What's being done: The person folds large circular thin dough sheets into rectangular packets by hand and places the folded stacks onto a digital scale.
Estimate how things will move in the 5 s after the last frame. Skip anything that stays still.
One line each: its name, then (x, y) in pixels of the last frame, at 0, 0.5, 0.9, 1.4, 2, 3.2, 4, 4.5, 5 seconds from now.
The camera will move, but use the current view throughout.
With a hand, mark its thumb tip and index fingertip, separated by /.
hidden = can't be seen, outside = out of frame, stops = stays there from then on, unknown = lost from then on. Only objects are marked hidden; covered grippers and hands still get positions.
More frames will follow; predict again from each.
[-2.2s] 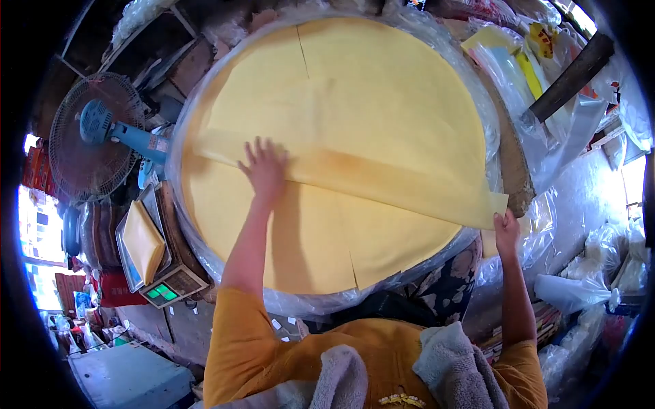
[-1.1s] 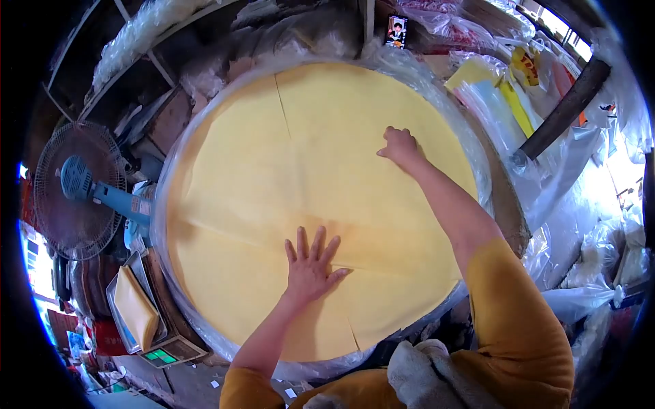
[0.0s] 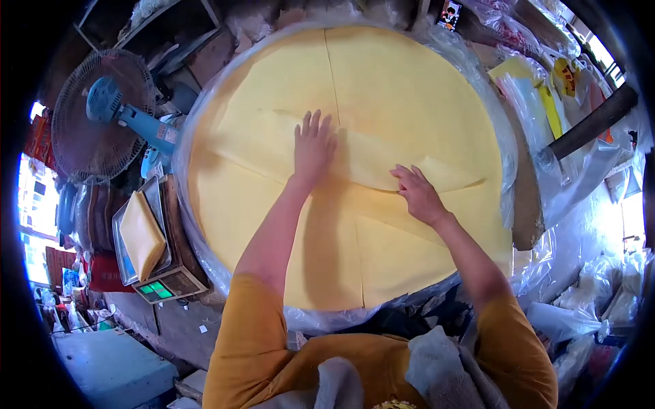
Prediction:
thin yellow dough sheet: (353, 174) (357, 175) (358, 173) (372, 178) (385, 187) (395, 200) (395, 195) (399, 190) (400, 190)
left hand: (334, 140)/(330, 118) (335, 138)/(322, 113) (326, 137)/(311, 116) (366, 198)/(362, 164) (335, 219)/(353, 199) (364, 251)/(355, 233) (359, 239)/(351, 217) (403, 260)/(397, 229) (404, 261)/(397, 229)
right hand: (403, 190)/(397, 177) (401, 192)/(401, 189) (394, 178)/(390, 162) (456, 180)/(454, 165) (445, 219)/(430, 205) (428, 233)/(438, 233) (429, 230)/(436, 234) (427, 234)/(435, 232) (422, 246)/(437, 223)

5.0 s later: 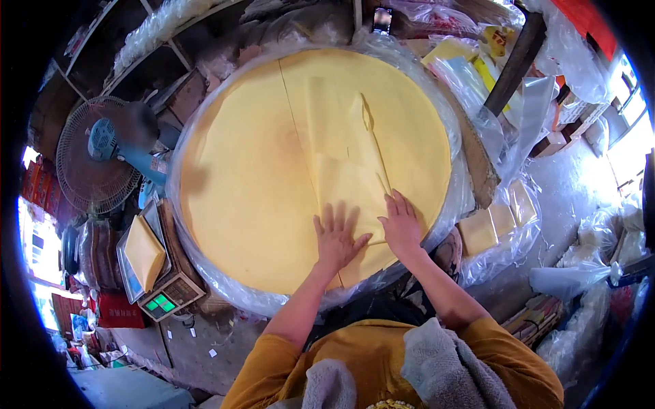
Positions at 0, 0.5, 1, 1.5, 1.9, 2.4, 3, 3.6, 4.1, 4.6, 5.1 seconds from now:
thin yellow dough sheet: (350, 174) (348, 172) (347, 167) (348, 168) (346, 163) (340, 157) (351, 182) (351, 186) (352, 185) (353, 192) (350, 173)
left hand: (368, 236)/(356, 208) (339, 180)/(322, 159) (328, 170)/(318, 153) (334, 168)/(327, 151) (310, 133)/(307, 133) (309, 133)/(307, 134) (308, 150)/(305, 154) (328, 200)/(316, 199) (345, 236)/(340, 207) (329, 241)/(339, 217) (320, 207)/(316, 196)
right hand: (381, 219)/(390, 196) (372, 212)/(379, 189) (371, 213)/(378, 189) (367, 204)/(369, 181) (372, 128)/(377, 126) (362, 124)/(365, 120) (372, 123)/(370, 121) (370, 156)/(377, 150) (364, 183)/(358, 170) (392, 208)/(377, 200) (382, 179)/(390, 182)

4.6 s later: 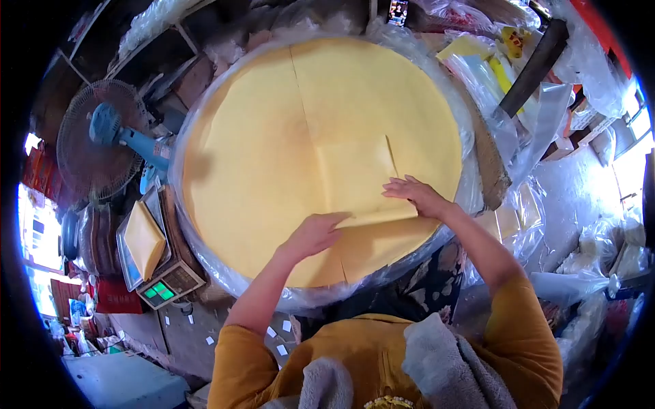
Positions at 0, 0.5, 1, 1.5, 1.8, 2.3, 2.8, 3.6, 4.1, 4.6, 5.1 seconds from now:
thin yellow dough sheet: (363, 186) (361, 166) (365, 167) (368, 172) (383, 198) (195, 211) (139, 237) stops
left hand: (336, 235)/(347, 211) (327, 199)/(323, 187) (355, 167)/(340, 146) (356, 175)/(338, 156) (368, 218)/(350, 211) (197, 256)/(170, 238) (138, 261)/(125, 253) (270, 277)/(271, 262) (297, 284)/(303, 272) (342, 278)/(341, 270) (350, 273)/(345, 270)
right hand: (401, 204)/(386, 195) (392, 173)/(401, 177) (382, 162)/(386, 142) (393, 166)/(399, 148) (399, 212)/(404, 199) (304, 230)/(307, 211) (356, 247)/(357, 236) (373, 257)/(367, 245) (378, 270)/(369, 263) (374, 268)/(380, 262) (371, 270)/(380, 262)

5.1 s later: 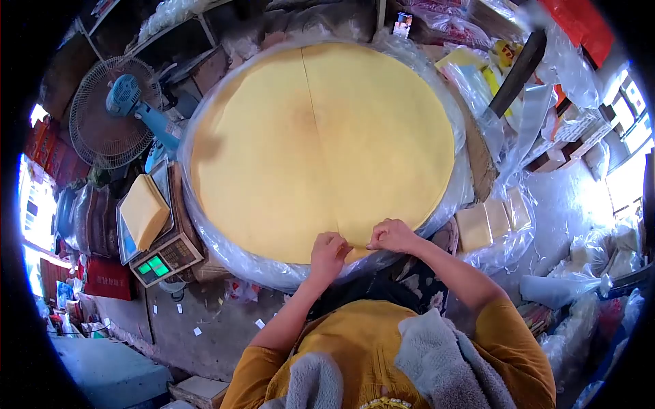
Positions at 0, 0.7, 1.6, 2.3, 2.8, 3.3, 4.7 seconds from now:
thin yellow dough sheet: (383, 138) (383, 140) hidden (380, 134) (384, 105) (402, 97) (393, 71)
right hand: (368, 248)/(377, 243) (375, 209)/(378, 210) unknown

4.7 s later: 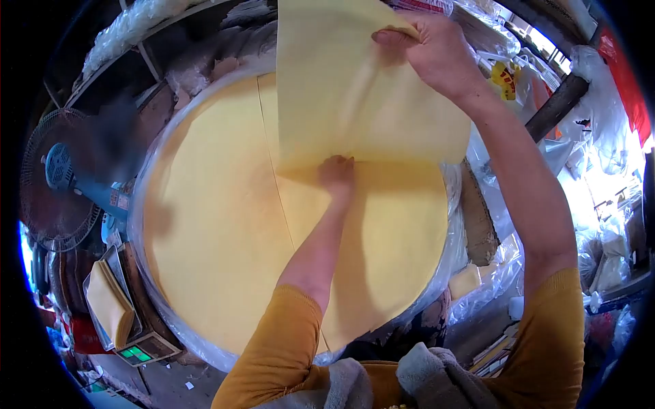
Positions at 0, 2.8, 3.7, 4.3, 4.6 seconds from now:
thin yellow dough sheet: (368, 102) (505, 263) (313, 220) (303, 243) (310, 232)
left hand: (350, 161)/(342, 160) (247, 222)/(261, 208) (192, 276)/(194, 261) (175, 243)/(178, 244) (198, 213)/(199, 212)

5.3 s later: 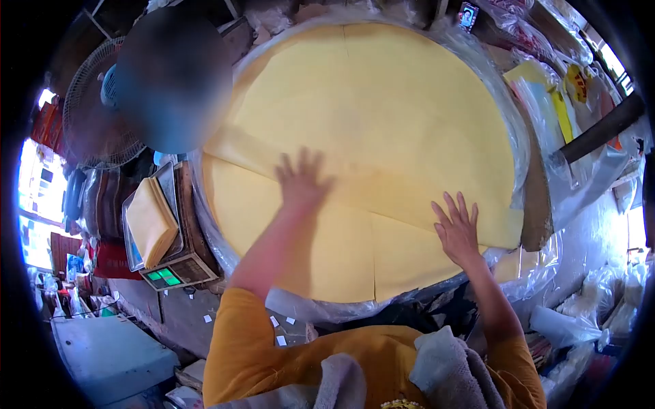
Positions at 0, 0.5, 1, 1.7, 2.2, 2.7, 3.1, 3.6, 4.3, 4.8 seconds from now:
thin yellow dough sheet: (363, 169) (363, 161) (359, 164) (376, 169) (375, 163) (366, 169) (365, 165) (368, 169) (386, 186) (396, 188)
left hand: (330, 179)/(312, 153) (355, 202)/(351, 171) (372, 212)/(365, 182) (334, 135)/(342, 110) (332, 122)/(342, 114) (325, 165)/(336, 152) (345, 144)/(336, 119) (364, 211)/(364, 180) (341, 254)/(357, 223) (355, 230)/(353, 222)
right hand: (438, 226)/(435, 204) (433, 121)/(437, 110) (427, 135)/(426, 133) (439, 134)/(426, 119) (438, 154)/(432, 138) (436, 177)/(424, 166) (408, 176)/(403, 152) (466, 165)/(462, 152) (437, 226)/(413, 213) (432, 228)/(434, 224)

